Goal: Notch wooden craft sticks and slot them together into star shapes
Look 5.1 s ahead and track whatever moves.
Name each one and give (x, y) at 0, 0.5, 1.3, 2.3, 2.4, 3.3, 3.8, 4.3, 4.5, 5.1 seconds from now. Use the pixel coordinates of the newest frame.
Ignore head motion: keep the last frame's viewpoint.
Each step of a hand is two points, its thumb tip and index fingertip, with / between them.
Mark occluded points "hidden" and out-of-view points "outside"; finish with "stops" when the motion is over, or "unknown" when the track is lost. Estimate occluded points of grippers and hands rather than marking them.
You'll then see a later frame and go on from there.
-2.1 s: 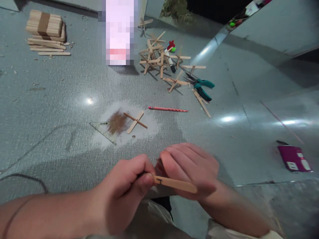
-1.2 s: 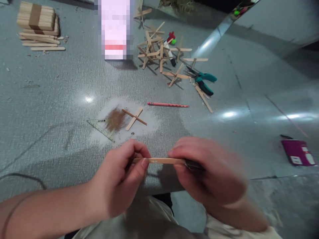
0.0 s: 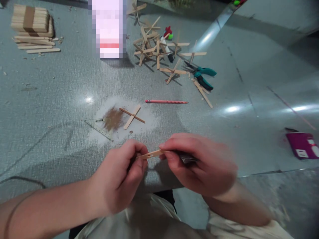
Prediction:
notched wooden craft stick: (154, 154) (154, 154) (151, 151) (159, 169) (159, 170) (160, 176) (162, 178) (162, 179) (162, 178) (160, 178)
yellow utility knife: (188, 158) (190, 160) (193, 150) hidden hidden hidden (172, 139) (171, 139) stops
left hand: (142, 158)/(144, 164) (145, 158)/(144, 166) (152, 158)/(147, 150) (156, 168)/(150, 174) (155, 168)/(149, 174) (155, 171)/(148, 180) (158, 174)/(151, 182) (158, 175)/(151, 182) (158, 175)/(150, 182) (160, 178)/(152, 181)
right hand: (168, 150)/(159, 153) (168, 149)/(159, 153) (182, 153)/(178, 157) (162, 172)/(158, 175) (161, 175)/(159, 176) (160, 176)/(158, 176) (161, 172)/(157, 172) (160, 178)/(159, 178) (159, 173)/(157, 173) (159, 174)/(156, 174)

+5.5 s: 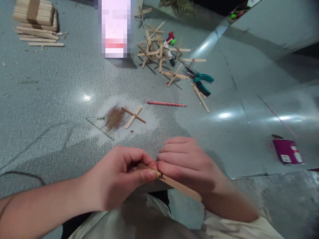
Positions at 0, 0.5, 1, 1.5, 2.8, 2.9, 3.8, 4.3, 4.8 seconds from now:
notched wooden craft stick: (164, 179) (161, 174) (157, 165) (157, 167) (162, 156) (157, 149) (149, 146) (153, 142) (175, 117)
left hand: (164, 178)/(154, 180) (162, 173)/(154, 176) (151, 160)/(148, 171) (150, 162)/(148, 171) (137, 161)/(158, 165) (137, 156)/(150, 159) (144, 149)/(143, 143) (117, 120)/(123, 115) (127, 118)/(132, 111)
right hand: (162, 176)/(160, 177) (164, 175)/(156, 170) (160, 167)/(153, 167) (165, 151)/(160, 155) (167, 151)/(162, 148) (160, 146)/(163, 145) (154, 145)/(154, 147) (160, 142)/(161, 143) (182, 121)/(188, 119)

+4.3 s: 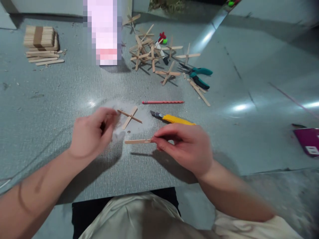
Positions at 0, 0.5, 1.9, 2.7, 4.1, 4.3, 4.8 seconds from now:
notched wooden craft stick: (146, 141) (164, 116) (171, 137) (167, 140) (158, 138) (157, 140) (157, 145)
wooden craft stick cross: (131, 118) (130, 117) (145, 124) (144, 126) (155, 135) (156, 136) (158, 143)
left hand: (112, 122)/(117, 118) (123, 120)/(127, 113) (141, 126)/(146, 122) (144, 126)/(144, 123) (160, 145)/(157, 131) (161, 148)/(155, 134) (158, 148)/(168, 141)
right hand: (152, 140)/(153, 141) (171, 118)/(176, 116) (180, 138)/(178, 132) (174, 139)/(177, 135) (166, 138)/(168, 141) (166, 139)/(166, 144) (170, 146)/(169, 151)

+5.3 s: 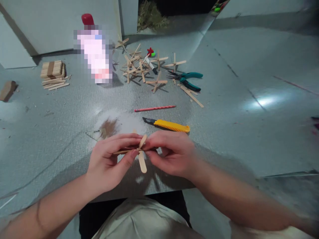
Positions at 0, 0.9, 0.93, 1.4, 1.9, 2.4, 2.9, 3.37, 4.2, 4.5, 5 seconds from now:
notched wooden craft stick: (136, 150) (137, 147) (137, 147) (138, 147) (139, 147) (137, 153) (134, 155) (134, 151) (135, 157) (135, 152) (134, 148)
left hand: (137, 150)/(147, 145) (138, 149)/(140, 138) (137, 149)/(140, 138) (137, 147)/(142, 136) (136, 151)/(144, 132) (136, 162)/(146, 132) (135, 161)/(142, 136) (139, 161)/(139, 132) (139, 163)/(140, 135) (140, 167)/(136, 129) (140, 161)/(137, 126)
right hand: (147, 150)/(144, 154) (147, 149)/(142, 154) (147, 149)/(142, 155) (147, 148)/(143, 153) (146, 145)/(143, 149) (145, 150)/(143, 154) (142, 152)/(144, 155) (140, 150)/(142, 148) (141, 153)/(143, 151) (143, 150)/(141, 148) (142, 142)/(141, 142)

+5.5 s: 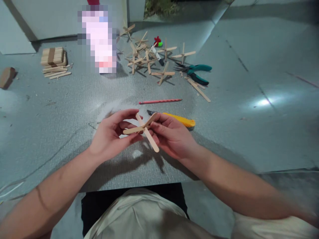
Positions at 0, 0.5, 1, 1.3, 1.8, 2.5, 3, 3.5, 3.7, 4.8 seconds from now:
notched wooden craft stick: (142, 129) (141, 131) (139, 137) (140, 135) (140, 134) (138, 134) (140, 111) (151, 56) (147, 64) hidden
wooden craft stick cross: (145, 128) (143, 130) (141, 136) (142, 135) (142, 134) (139, 134) (141, 111) (151, 56) (147, 64) hidden
left hand: (143, 137)/(141, 113) (143, 138)/(138, 114) (143, 138)/(142, 119) (124, 129)/(140, 110) (138, 153)/(147, 113) (134, 134)/(143, 120) (120, 122)/(123, 101) (114, 120)/(119, 104) (114, 120)/(120, 106) (111, 112)/(112, 109)
right hand: (149, 124)/(150, 126) (150, 126)/(149, 127) (144, 133)/(146, 131) (147, 135)/(144, 134) (151, 139)/(145, 141) (150, 141)/(142, 141) (147, 116)/(140, 117) (157, 53)/(154, 58) (153, 64)/(151, 66) unknown

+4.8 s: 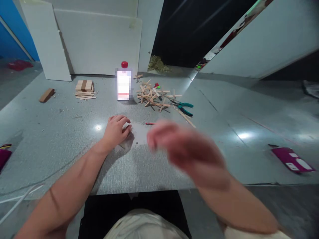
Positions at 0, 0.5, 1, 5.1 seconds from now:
left hand: (130, 126)/(130, 124) (125, 123)/(126, 119) (124, 122)/(125, 120) unknown

